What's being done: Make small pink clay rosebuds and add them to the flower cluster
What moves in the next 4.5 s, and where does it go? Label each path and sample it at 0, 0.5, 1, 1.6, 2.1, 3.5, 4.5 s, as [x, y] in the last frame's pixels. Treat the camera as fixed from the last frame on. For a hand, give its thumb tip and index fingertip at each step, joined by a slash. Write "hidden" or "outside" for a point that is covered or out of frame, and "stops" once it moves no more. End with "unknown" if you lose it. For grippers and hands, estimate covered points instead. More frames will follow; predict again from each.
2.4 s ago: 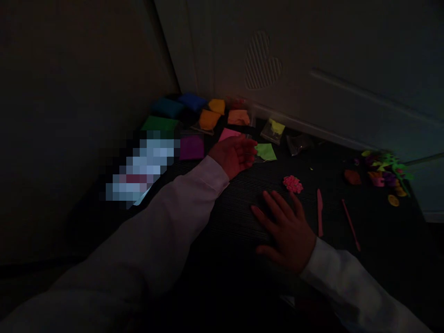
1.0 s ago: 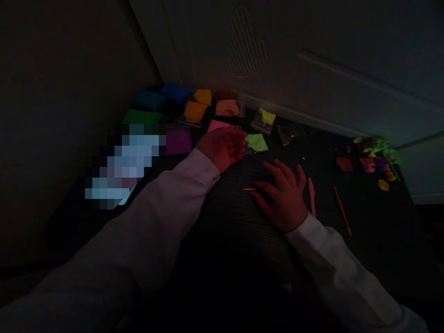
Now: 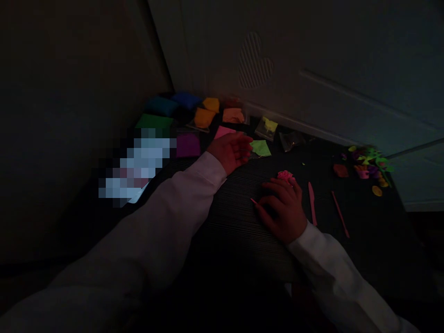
right hand: [260, 206]/[260, 204] [255, 220]/[254, 192] [252, 229]/[249, 197] [254, 232]/[249, 198] [255, 237]/[248, 202] [252, 237]/[249, 200] [251, 235]/[248, 199]

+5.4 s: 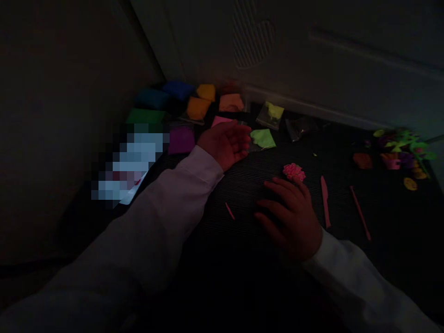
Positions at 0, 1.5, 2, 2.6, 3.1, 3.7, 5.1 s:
thin pink clay strip: [230, 211] [254, 184] [258, 185] [260, 185] [260, 187] stops
right hand: [258, 220]/[256, 205] [250, 218]/[254, 186] [253, 222]/[257, 188] [256, 226]/[257, 190] [256, 229]/[257, 192] [256, 229]/[256, 192] [262, 204]/[264, 184]

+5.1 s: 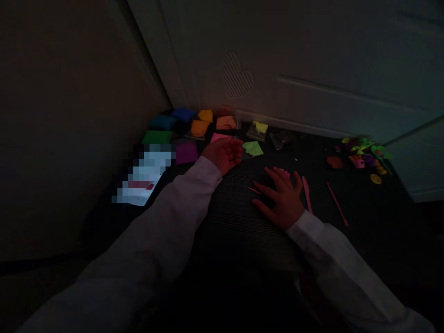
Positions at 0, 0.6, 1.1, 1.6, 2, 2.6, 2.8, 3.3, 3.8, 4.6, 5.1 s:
left hand: [231, 139]/[241, 144] [232, 138]/[241, 143] [231, 139]/[241, 144] [230, 138]/[241, 143] [230, 139]/[240, 143] [229, 139]/[241, 143] [229, 138]/[241, 143] [229, 138]/[242, 144] [230, 139]/[242, 145] [236, 144]/[243, 147] [244, 151]/[247, 152]
right hand: [256, 201]/[256, 185] [256, 198]/[258, 194] [260, 199]/[262, 195] [256, 201]/[258, 200] [255, 212]/[253, 187] [250, 229]/[246, 197] [249, 228]/[246, 196] [249, 227]/[246, 196] [259, 209]/[262, 182] [257, 199]/[255, 195] [305, 193]/[310, 187]

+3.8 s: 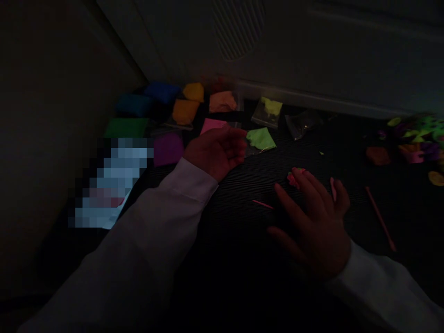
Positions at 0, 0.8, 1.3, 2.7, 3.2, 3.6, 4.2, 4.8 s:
thin pink clay strip: [262, 203] [258, 210] [260, 208] [260, 208] [263, 212] stops
pink plastic clay knife: [334, 192] [334, 192] [336, 199] [274, 212] [272, 208] [278, 211] [283, 218] [298, 214]
left hand: [227, 127]/[245, 135] [236, 134]/[246, 138] [248, 145]/[252, 146] [258, 157]/[260, 156] [257, 157]/[260, 156] [257, 157]/[260, 156] [258, 156]/[260, 157] [269, 226]/[253, 214]
right hand: [270, 229]/[274, 191] [268, 214]/[264, 207] [335, 202]/[342, 192] [279, 231]/[273, 211] [274, 226]/[269, 209] [283, 233]/[276, 213] [288, 234]/[278, 218] [305, 230]/[299, 218]

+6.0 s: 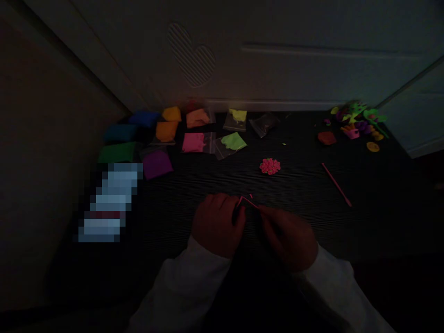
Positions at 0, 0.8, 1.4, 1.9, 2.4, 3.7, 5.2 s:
thin pink clay strip: [240, 201] [241, 200] [242, 201] [237, 201] [233, 204] [230, 209] hidden
pink plastic clay knife: [257, 207] [253, 206] [254, 208] [252, 207] [254, 209] [247, 217] [302, 193]
left hand: [243, 209]/[239, 202] [240, 207]/[239, 203] [241, 206]/[239, 204] [240, 206]/[237, 203] [236, 210]/[233, 205] [231, 213]/[230, 209] [224, 209]/[226, 203]
right hand: [265, 222]/[257, 209] [261, 220]/[253, 207] [259, 219]/[252, 207] [256, 218]/[249, 206] [257, 219]/[250, 208] [250, 227]/[243, 215] [303, 199]/[300, 188]

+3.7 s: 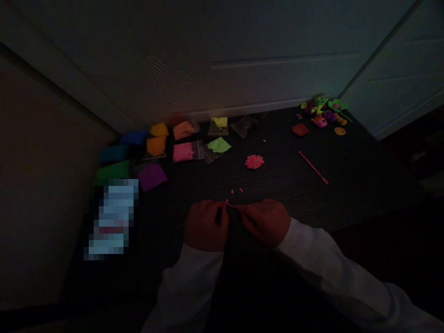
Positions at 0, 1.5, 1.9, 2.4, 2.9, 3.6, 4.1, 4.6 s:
pink plastic clay knife: [238, 208] [284, 180] [281, 178] [285, 182] stops
tiny pink clay piece: [227, 201] [227, 201] [227, 201] [222, 200] [234, 179] [245, 174] [246, 175] [248, 171]
left hand: [225, 209]/[224, 206] [217, 205]/[218, 200] [209, 203]/[209, 203] [194, 201]/[194, 202] [201, 203]/[196, 198] [212, 200]/[210, 199] [206, 201]/[205, 203] [208, 205]/[206, 202]
right hand: [243, 217]/[236, 208] [286, 185]/[283, 177] [278, 189]/[275, 179] [226, 203]/[222, 201] [239, 185]/[237, 175] [251, 173]/[246, 173] [250, 175]/[248, 175] [254, 174]/[250, 172]

